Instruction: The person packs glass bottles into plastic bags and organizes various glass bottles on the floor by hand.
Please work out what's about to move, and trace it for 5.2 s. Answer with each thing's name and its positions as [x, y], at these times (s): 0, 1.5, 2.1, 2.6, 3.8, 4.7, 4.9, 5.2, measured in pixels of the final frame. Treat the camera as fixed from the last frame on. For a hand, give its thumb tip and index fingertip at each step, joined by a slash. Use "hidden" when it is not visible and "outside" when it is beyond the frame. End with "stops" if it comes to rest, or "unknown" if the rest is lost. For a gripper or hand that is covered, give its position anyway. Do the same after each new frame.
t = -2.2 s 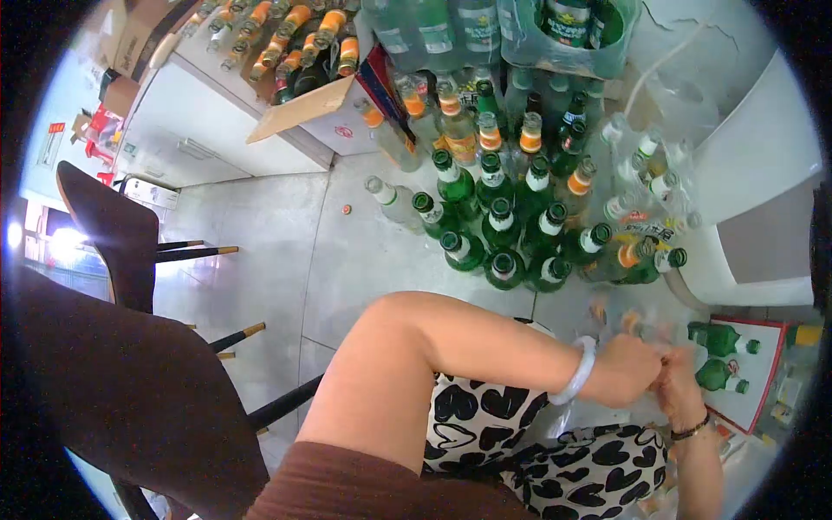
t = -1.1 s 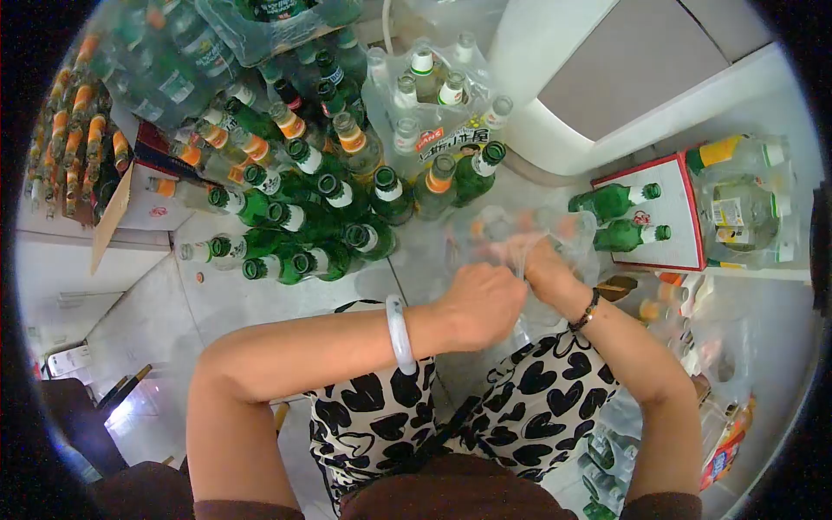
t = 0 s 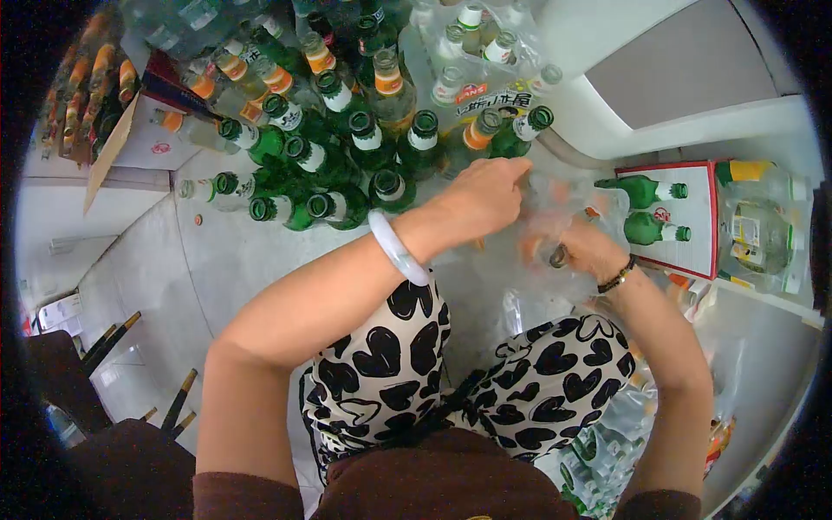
clear plastic bottle wrap: [546, 224] [528, 226] [534, 225] [534, 225] [548, 226] [546, 220] [549, 216] [538, 214]
clear glass bottle with orange label: [218, 101] [218, 101] [221, 91] [161, 111] [636, 244] [560, 245] stops
left hand: [511, 191]/[523, 173] [186, 146]/[180, 130] [200, 84]/[194, 66] [124, 105]/[120, 94] [535, 298]/[547, 280] [526, 317]/[537, 295] [535, 320]/[537, 312] [549, 311]/[546, 299]
right hand: [529, 240]/[529, 255] [564, 250]/[549, 243] [623, 282]/[606, 269] [616, 270]/[601, 258] [657, 275]/[671, 250] [558, 286]/[558, 256] [559, 286]/[561, 263] [556, 282]/[555, 263]

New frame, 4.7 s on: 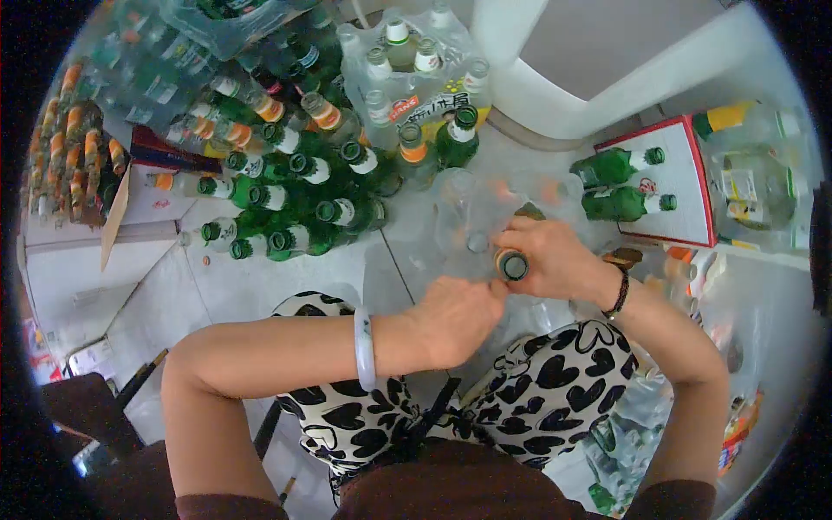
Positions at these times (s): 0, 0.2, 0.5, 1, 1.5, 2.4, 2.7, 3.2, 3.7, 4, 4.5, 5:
clear plastic bottle wrap: [494, 218] [494, 214] [486, 213] [491, 217] [481, 222] [479, 227] [488, 224] [472, 223] stops
clear glass bottle with orange label: [520, 240] [515, 239] [514, 234] [511, 249] [507, 253] [514, 250] [510, 255] [496, 262] [492, 267] [497, 260] [492, 273] [489, 271]
left hand: [472, 319]/[483, 297] [479, 322]/[483, 314] [498, 311]/[496, 299] [491, 330]/[490, 302] [498, 328]/[488, 302] [432, 302]/[427, 294] [443, 291]/[444, 283] [453, 283]/[442, 282] [479, 282]/[462, 283] [480, 297]/[466, 292] [487, 321]/[465, 304] [493, 309]/[481, 321]
right hand: [509, 285]/[502, 254] [508, 284]/[504, 261] [504, 281]/[500, 262] [515, 289]/[498, 275] [497, 267]/[488, 272] [499, 276]/[497, 277] [487, 285]/[482, 282] [503, 295]/[480, 292] [492, 305]/[483, 293] [491, 299]/[484, 289] [486, 300]/[470, 298] [487, 301]/[466, 297]

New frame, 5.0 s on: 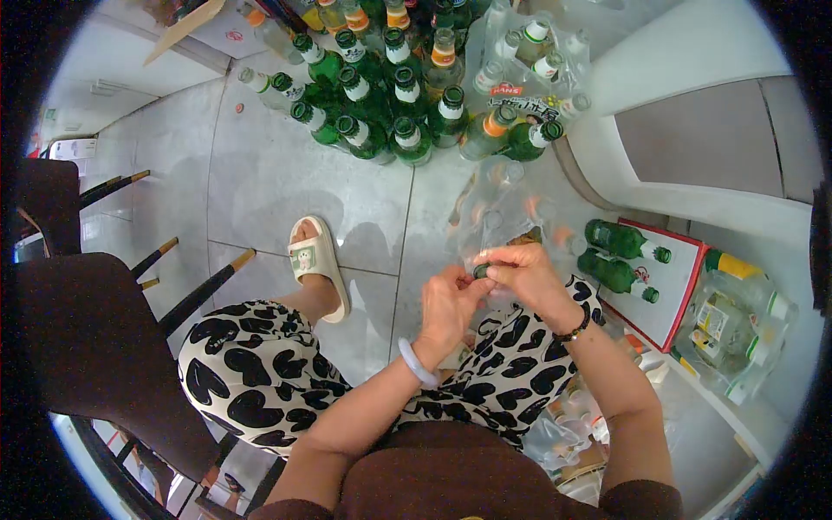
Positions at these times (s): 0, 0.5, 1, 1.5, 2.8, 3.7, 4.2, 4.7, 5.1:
clear plastic bottle wrap: [510, 214] [509, 214] [504, 221] [509, 221] [546, 244] [556, 303] [548, 233] [526, 215] [509, 227]
clear glass bottle with orange label: [510, 251] [510, 252] [515, 253] [527, 255] [517, 264] stops
clear glass bottle with orange label: [333, 10] [333, 10] [333, 10] [333, 10] outside [509, 159] [557, 233] [547, 241] [539, 247]
left hand: [492, 282]/[475, 286] [483, 284]/[484, 296] [495, 293]/[492, 297] [374, 113]/[380, 122] unknown
right hand: [491, 273]/[476, 260] [486, 273]/[477, 256] [493, 276]/[487, 259] [494, 267]/[498, 262] [614, 237]/[617, 234] [606, 281]/[603, 267] [546, 270]/[559, 254] [553, 260]/[570, 233] [567, 272]/[583, 239]

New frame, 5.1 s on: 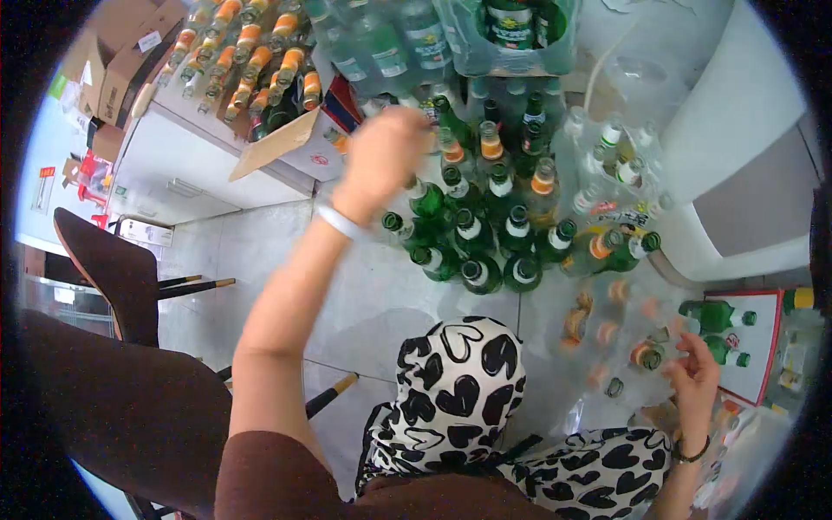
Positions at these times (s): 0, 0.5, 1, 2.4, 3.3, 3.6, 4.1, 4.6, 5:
clear plastic bottle wrap: [621, 341] [614, 330] [618, 337] [656, 369] [656, 374] [652, 370] [648, 372] [674, 400] [650, 359]
clear glass bottle with orange label: [367, 162] [366, 164] [354, 140] [688, 350] [684, 313] [655, 305] [673, 299] [726, 377] [734, 398]
left hand: [429, 140]/[422, 128] [352, 134]/[340, 146] [355, 133]/[339, 124] [743, 320]/[715, 291] [757, 223]/[731, 222] [717, 212]/[693, 219] [735, 209]/[707, 214] [795, 361]/[787, 345] [642, 371]/[663, 358]
right hand: [675, 368]/[686, 335] [685, 362]/[690, 347] [679, 360]/[681, 343] [655, 399]/[655, 408] [667, 396]/[663, 410] [657, 397]/[660, 409] [661, 395]/[661, 397] [734, 395]/[756, 367] [747, 421]/[772, 397]

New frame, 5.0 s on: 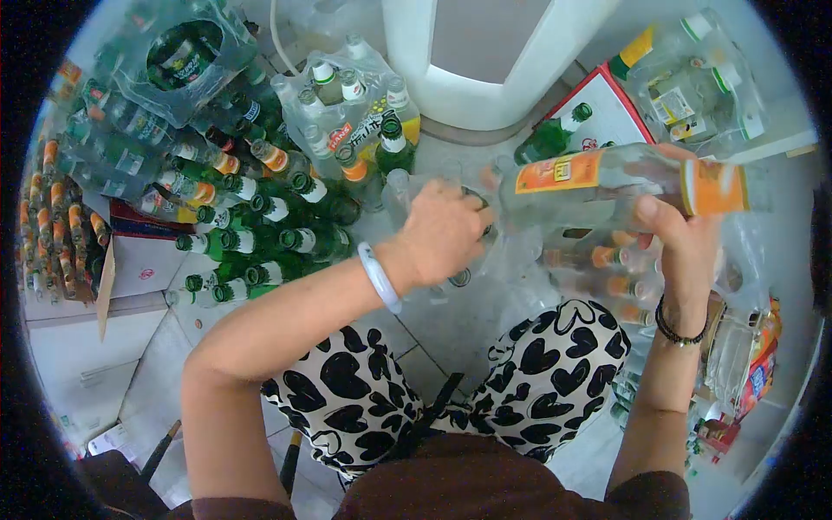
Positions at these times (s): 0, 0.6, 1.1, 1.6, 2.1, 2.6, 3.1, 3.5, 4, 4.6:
clear plastic bottle wrap: [462, 227] [460, 221] [441, 224] [435, 234] [444, 240] [458, 216] [458, 222] [446, 221] [454, 222] [448, 228]
clear glass bottle with orange label: [611, 188] [596, 182] [579, 193] [536, 181] [556, 198] [611, 187] [609, 215] [564, 254] [567, 228] [567, 226]
left hand: [474, 243]/[486, 215] [479, 247]/[480, 230] [479, 288]/[482, 250] [466, 319]/[480, 290] [448, 264]/[442, 228] [467, 252]/[472, 238] [470, 217]/[462, 196] [465, 220]/[460, 199] [463, 210]/[463, 188] [494, 330]/[486, 298]
right hand: [638, 198]/[658, 149] [618, 193]/[639, 147] [597, 197]/[620, 150] [554, 178]/[569, 133] [559, 231]/[563, 156] [655, 200]/[663, 141] [647, 247]/[647, 163] [604, 311]/[592, 209] [617, 229]/[616, 195] [634, 211]/[607, 208]

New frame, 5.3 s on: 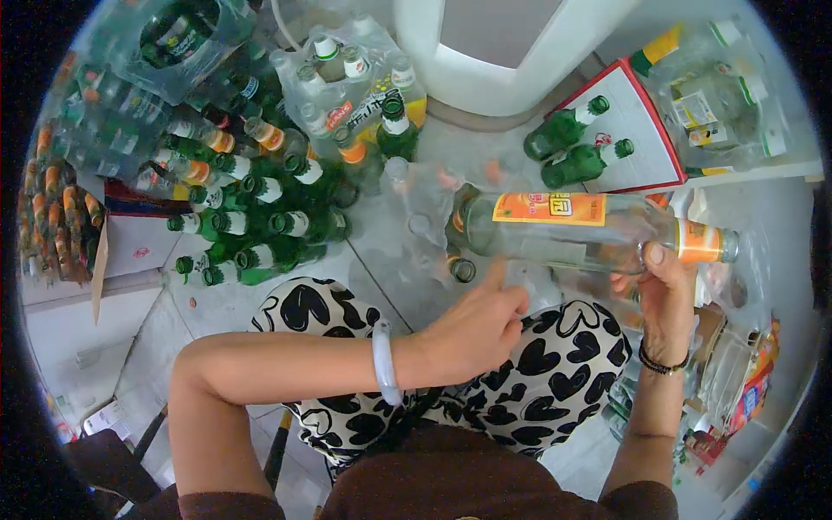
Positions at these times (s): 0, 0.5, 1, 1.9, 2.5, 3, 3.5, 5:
clear plastic bottle wrap: [449, 221] [442, 227] [444, 228] [484, 217] [480, 210] [479, 207] [497, 210] [469, 222]
clear glass bottle with orange label: [585, 231] [590, 240] [579, 254] [672, 253] [647, 242] [625, 234] [595, 212] hidden
left hand: [519, 323]/[518, 315] [506, 330]/[510, 318] [515, 340]/[518, 331] [499, 243]/[482, 232] [473, 242]/[490, 219] [482, 215]/[486, 205] [489, 239]/[483, 223] [489, 257]/[483, 259]
right hand: [650, 248]/[640, 211] [655, 252]/[638, 222] [593, 307]/[626, 210] [683, 255]/[719, 221] [639, 246]/[668, 217] [617, 243]/[644, 216] [584, 223]/[602, 209] [495, 223]/[486, 215]

